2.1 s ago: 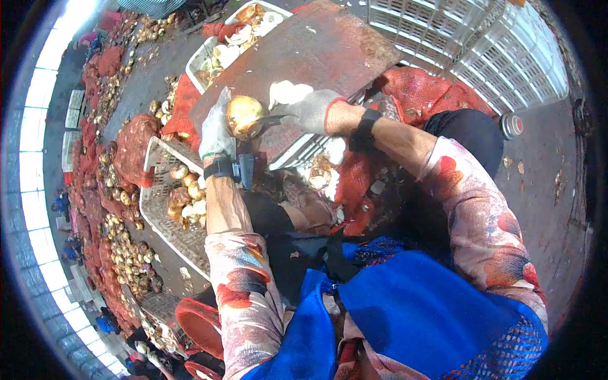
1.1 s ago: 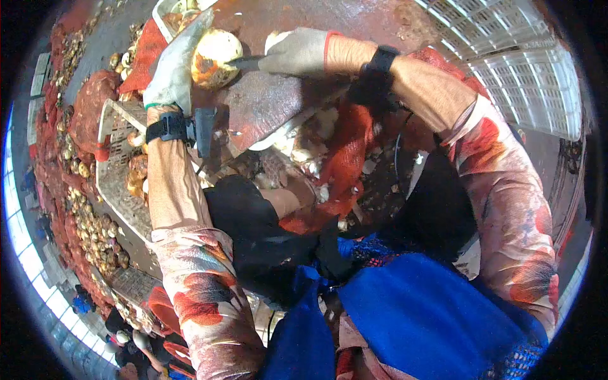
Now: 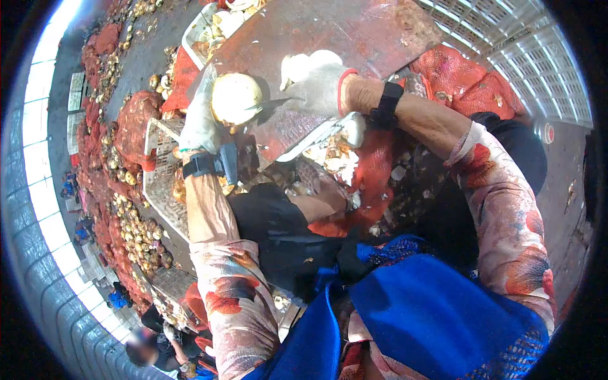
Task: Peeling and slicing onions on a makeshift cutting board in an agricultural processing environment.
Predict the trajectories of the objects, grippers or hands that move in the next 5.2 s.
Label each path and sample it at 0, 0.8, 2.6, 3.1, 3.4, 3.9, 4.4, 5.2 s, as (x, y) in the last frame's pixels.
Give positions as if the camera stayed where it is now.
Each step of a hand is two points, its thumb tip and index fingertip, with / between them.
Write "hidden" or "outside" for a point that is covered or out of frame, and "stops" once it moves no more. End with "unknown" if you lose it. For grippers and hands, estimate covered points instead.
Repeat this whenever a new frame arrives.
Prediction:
large onion: (236, 99) (245, 94) (260, 93) (251, 87) (256, 79) (254, 78) (251, 87) (250, 98)
curved knife with wooden handle: (280, 102) (302, 119) (278, 101) (266, 107) (266, 93) (271, 77) (285, 71) (282, 106)
left hand: (212, 72)/(228, 77) (223, 67)/(226, 67) (256, 89)/(243, 63) (212, 64)/(244, 66) (220, 55)/(252, 56) (227, 47)/(251, 51) (240, 78)/(231, 68) (226, 68)/(241, 72)
right hand: (291, 103)/(295, 91) (321, 127)/(325, 118) (275, 120)/(287, 118) (263, 121)/(270, 103) (284, 110)/(277, 87) (283, 89)/(276, 64) (277, 82)/(276, 73) (311, 124)/(294, 101)

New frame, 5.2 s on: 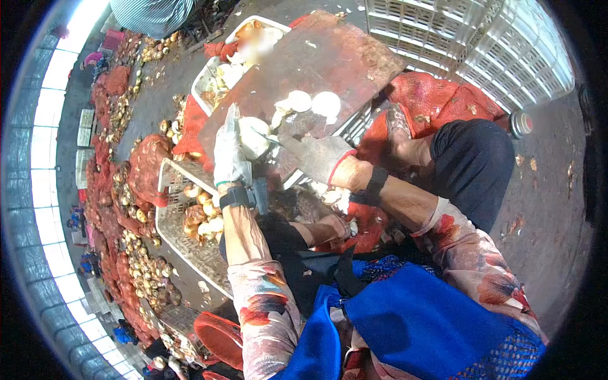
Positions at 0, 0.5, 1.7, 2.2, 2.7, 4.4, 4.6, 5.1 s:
large onion: (252, 138) (258, 132) (265, 133) (266, 133) (262, 141) (279, 140) (279, 136) (271, 134)
curved knife with wooden handle: (277, 142) (274, 127) (278, 117) (269, 114) hidden (273, 99) (279, 95) (282, 90)
left hand: (232, 113)/(244, 117) (241, 108)/(243, 103) (253, 122)/(261, 118) (255, 124)/(258, 118) (242, 127)/(254, 121) (260, 137)/(263, 127) (243, 133)/(237, 124) (262, 133)/(256, 115)
right hand: (301, 155)/(287, 138) (288, 140)/(281, 124) (275, 143)/(278, 127) (270, 139)/(280, 132) (292, 107)/(294, 100) (294, 109)/(297, 105) (291, 108)/(296, 105) (292, 105)/(293, 100)

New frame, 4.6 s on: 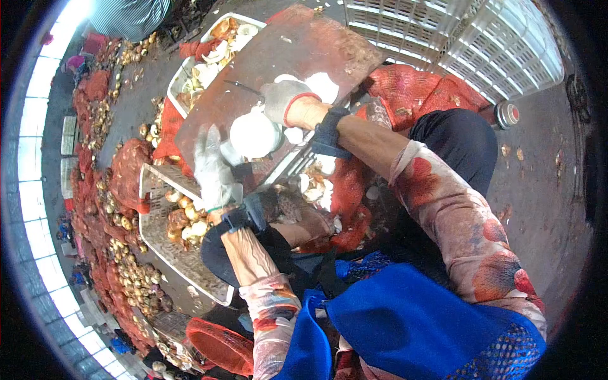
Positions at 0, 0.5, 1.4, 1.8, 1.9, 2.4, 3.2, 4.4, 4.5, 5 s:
large onion: (255, 135) (247, 134) (248, 126) (239, 138) (246, 130) (242, 136) (245, 131) (224, 155) (228, 153) (244, 140)
curved knife with wooden handle: (255, 92) (258, 86) (254, 104) (248, 94) (247, 86) (272, 65) (244, 105) (262, 82) (259, 78) (242, 110)
left hand: (217, 134)/(212, 124) (238, 132)/(231, 114) (241, 119)/(239, 105) (237, 121)/(229, 109) (234, 111)/(237, 104) (227, 129)/(228, 115) (249, 128)/(241, 112) (210, 153)/(207, 142) (218, 154)/(212, 141) (242, 131)/(241, 119)
right hand: (267, 105)/(272, 101) (268, 102)/(269, 97) (262, 124)/(268, 120) (254, 114)/(270, 111) (257, 108)/(269, 106) (278, 78)/(284, 75) (272, 125)/(272, 119) (264, 102)/(270, 97) (256, 95)/(262, 89) (260, 127)/(261, 118)

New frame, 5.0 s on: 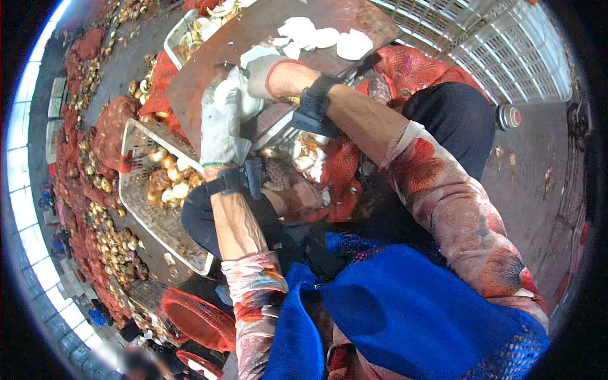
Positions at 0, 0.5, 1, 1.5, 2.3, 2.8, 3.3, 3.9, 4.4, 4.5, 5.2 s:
large onion: (237, 98) (157, 102) (114, 186) (137, 172) (203, 149) (211, 164) (223, 178) (223, 185) (213, 152) (215, 135) (173, 334)
curved knife with wooden handle: (237, 69) (213, 39) (183, 86) (175, 89) (230, 173) (234, 159) (250, 170) (273, 107) (231, 105) (232, 80) (209, 100)
pile of white onion peels: (297, 34) (297, 34) (297, 34) (297, 34) (297, 34) (297, 34) (297, 34) (297, 34) (297, 34) (297, 34) (266, 59)
left hand: (237, 87)/(237, 76) (129, 115)/(148, 90) (85, 197)/(98, 144) (87, 190)/(114, 137) (213, 163)/(188, 140) (247, 179)/(198, 157) (241, 184)/(190, 170) (234, 179)/(181, 158) (160, 169)/(195, 130) (165, 153)/(205, 115) (215, 349)/(191, 335)
right hand: (255, 88)/(256, 79) (225, 58)/(222, 54) (187, 111)/(198, 94) (172, 122)/(187, 95) (270, 141)/(257, 126) (267, 136)/(262, 129) (277, 152)/(270, 144) (286, 105)/(282, 99) (237, 142)/(232, 103) (234, 114)/(233, 92) (210, 104)/(210, 110)

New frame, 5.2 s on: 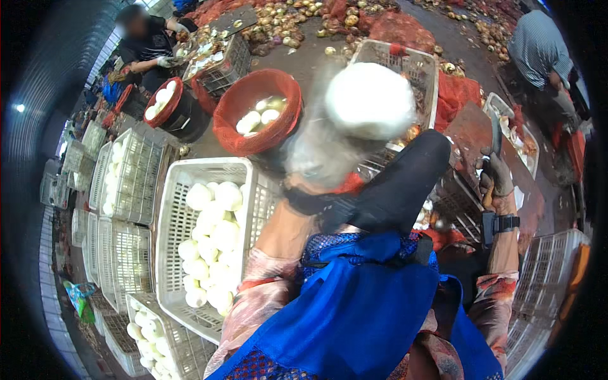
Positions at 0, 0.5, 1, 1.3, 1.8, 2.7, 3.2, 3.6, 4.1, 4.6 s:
curved knife with wooden handle: (494, 152) (510, 168) (516, 187) (513, 117) (505, 120) (487, 125) (487, 154) (479, 157) (473, 176) (499, 174)
pile of white onion peels: (505, 173) (490, 164) (488, 180) (495, 115) (506, 133) stops
left hand: (353, 145)/(350, 118) (392, 104)/(404, 132) (373, 72)/(377, 79) (334, 52)/(344, 64) (342, 50)/(351, 61) (374, 116)/(383, 113) (465, 129)/(464, 128) (462, 135)/(470, 130) (478, 125)/(476, 128) (471, 119)/(475, 114)
right hand: (495, 155)/(485, 151) (502, 168)/(498, 170) (509, 178)/(504, 181) (507, 112)/(502, 115) (499, 117)/(499, 119) (481, 124)/(479, 130) (481, 147)/(475, 151) (478, 156)/(470, 160) (472, 180)/(469, 184) (499, 181)/(503, 180)

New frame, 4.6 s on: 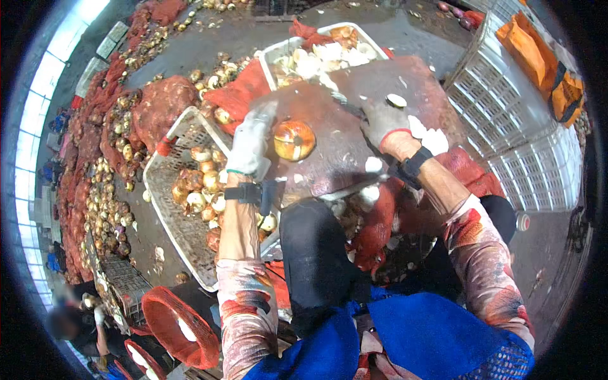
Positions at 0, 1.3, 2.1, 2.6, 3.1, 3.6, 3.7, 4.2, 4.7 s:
curved knife with wooden handle: (359, 113) (370, 122) stops
left hand: (274, 124)/(273, 108) (445, 281)/(461, 270) (474, 289)/(479, 277) (447, 291)/(451, 271) (431, 279)/(432, 274) (422, 284)/(423, 277) (422, 287)/(423, 280) (438, 335)/(444, 316) (462, 305)/(483, 269)
right hand: (367, 121)/(370, 110) (376, 314)/(357, 304) (428, 309)/(337, 288) (390, 311)/(343, 301) (400, 301)/(386, 292) (395, 302)/(386, 300) (390, 296)/(383, 293) (388, 294)/(367, 281) (367, 257)/(353, 245)

